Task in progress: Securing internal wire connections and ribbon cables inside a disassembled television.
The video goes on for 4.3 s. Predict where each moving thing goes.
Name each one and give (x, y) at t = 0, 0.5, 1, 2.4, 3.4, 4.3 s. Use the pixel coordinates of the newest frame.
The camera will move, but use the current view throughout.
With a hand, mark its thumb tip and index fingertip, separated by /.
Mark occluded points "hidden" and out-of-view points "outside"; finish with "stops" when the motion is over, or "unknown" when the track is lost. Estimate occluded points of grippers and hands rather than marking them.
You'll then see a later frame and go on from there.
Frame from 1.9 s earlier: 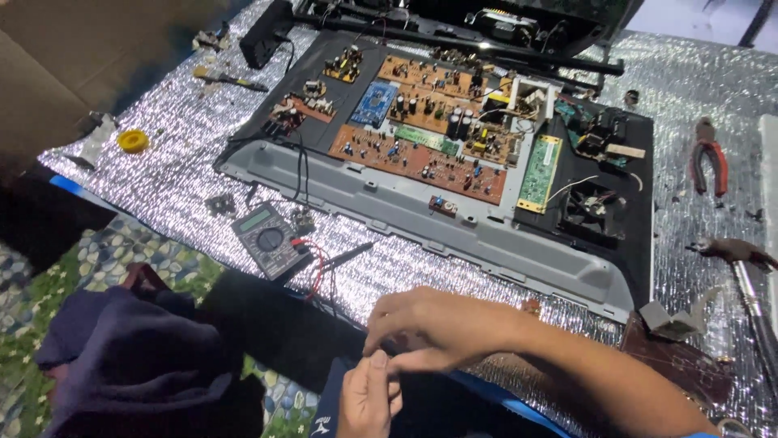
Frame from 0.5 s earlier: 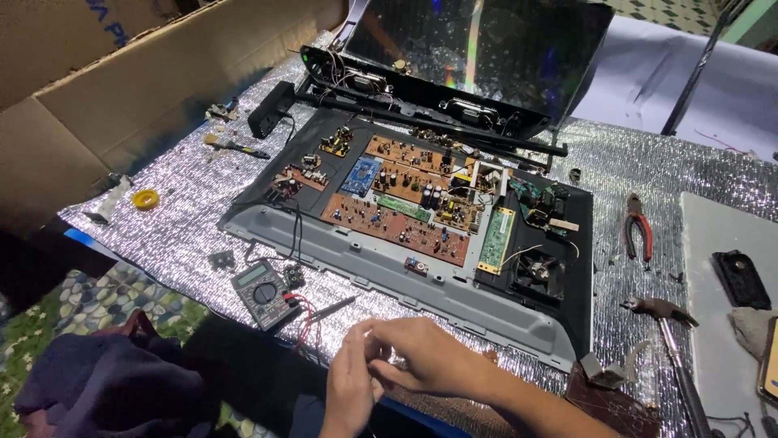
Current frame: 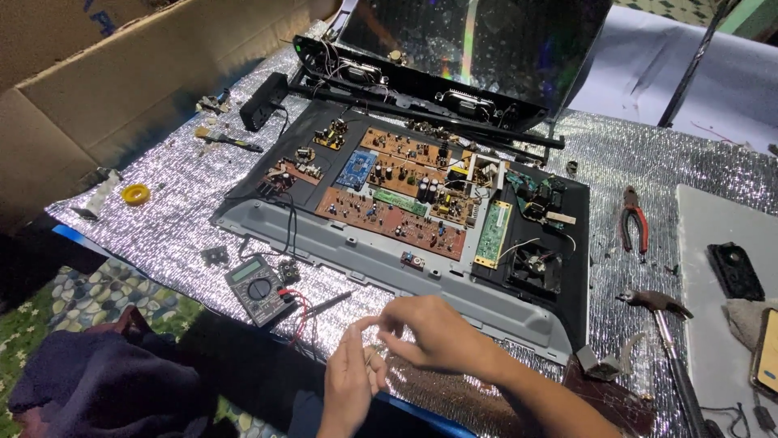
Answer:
light brown circuit board: (355, 211) (355, 211) (355, 211) (355, 211) (346, 208) (337, 208)
left hand: (356, 330)/(388, 322) (373, 344)/(379, 373) (369, 341)/(372, 373) (363, 341)/(367, 374) stops
right hand: (381, 333)/(384, 335) (407, 236)/(406, 211) (390, 230)/(400, 203) (397, 244)/(400, 217) (363, 226)/(364, 211) (361, 219)/(360, 202)

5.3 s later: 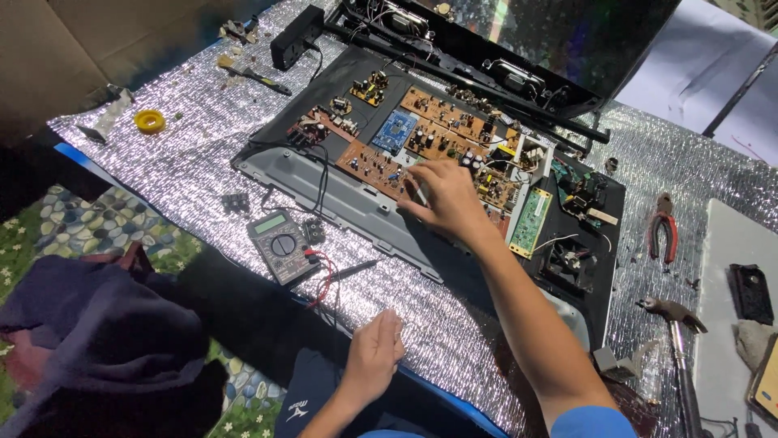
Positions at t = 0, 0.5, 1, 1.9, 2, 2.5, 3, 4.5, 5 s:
short thin wire: hidden hidden hidden hidden hidden hidden (391, 302) (514, 217) (438, 293)
left hand: (391, 315)/(394, 348) (390, 315)/(393, 347) (390, 316)/(393, 347) (390, 315)/(392, 349) (391, 316)/(392, 349) (389, 316)/(393, 350) (385, 309)/(388, 340) (396, 300)/(410, 304) (427, 299)/(426, 326)
right hand: (398, 204)/(407, 170) (406, 204)/(409, 168) (409, 204)/(410, 165) (412, 206)/(411, 187) (410, 204)/(410, 193) (409, 206)/(409, 193) (397, 301)/(387, 288) (517, 221)/(512, 216) (449, 296)/(447, 293)

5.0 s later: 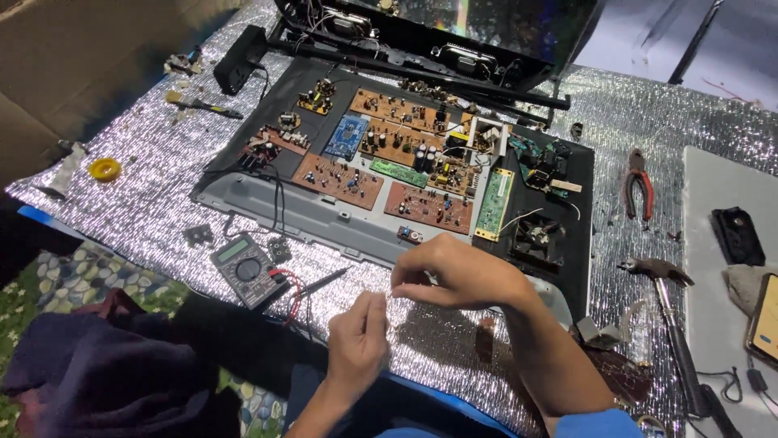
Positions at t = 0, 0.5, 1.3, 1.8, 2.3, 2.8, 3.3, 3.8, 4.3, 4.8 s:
short thin wire: (389, 294) (422, 287) (499, 169) (492, 176) (487, 174) (469, 110) (451, 78) (437, 77) (435, 97) (441, 103)
left hand: (381, 302)/(385, 328) (361, 304)/(364, 331) (319, 369)/(310, 357) (341, 395)/(314, 357) (315, 403)/(284, 394) (329, 377)/(295, 368) (327, 376)/(293, 367) stops
right hand: (395, 296)/(396, 294) (422, 287)/(425, 287) (503, 175)/(500, 174) (497, 181)/(494, 178) (490, 178)/(488, 175) (474, 111)/(471, 110) (454, 75)/(452, 80) (441, 74)/(440, 81) (441, 94)/(440, 100) (448, 97)/(451, 104)

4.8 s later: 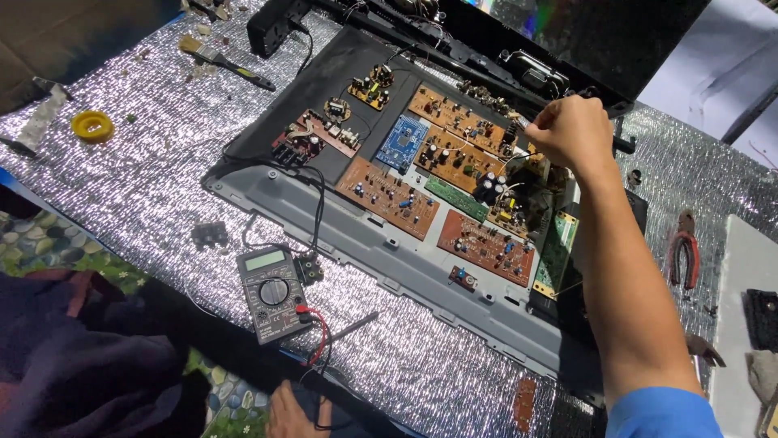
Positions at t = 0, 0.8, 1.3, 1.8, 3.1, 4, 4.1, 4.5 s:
short thin wire: (524, 131) (517, 134) (519, 138) (519, 138) (516, 136) (507, 138) stops
right hand: (536, 127)/(536, 136) (523, 132)/(526, 139) (521, 139)/(523, 144) (524, 139)/(525, 143) (523, 135)/(522, 145) (509, 138)/(512, 141) (510, 134)/(514, 139) (514, 134)/(507, 137)

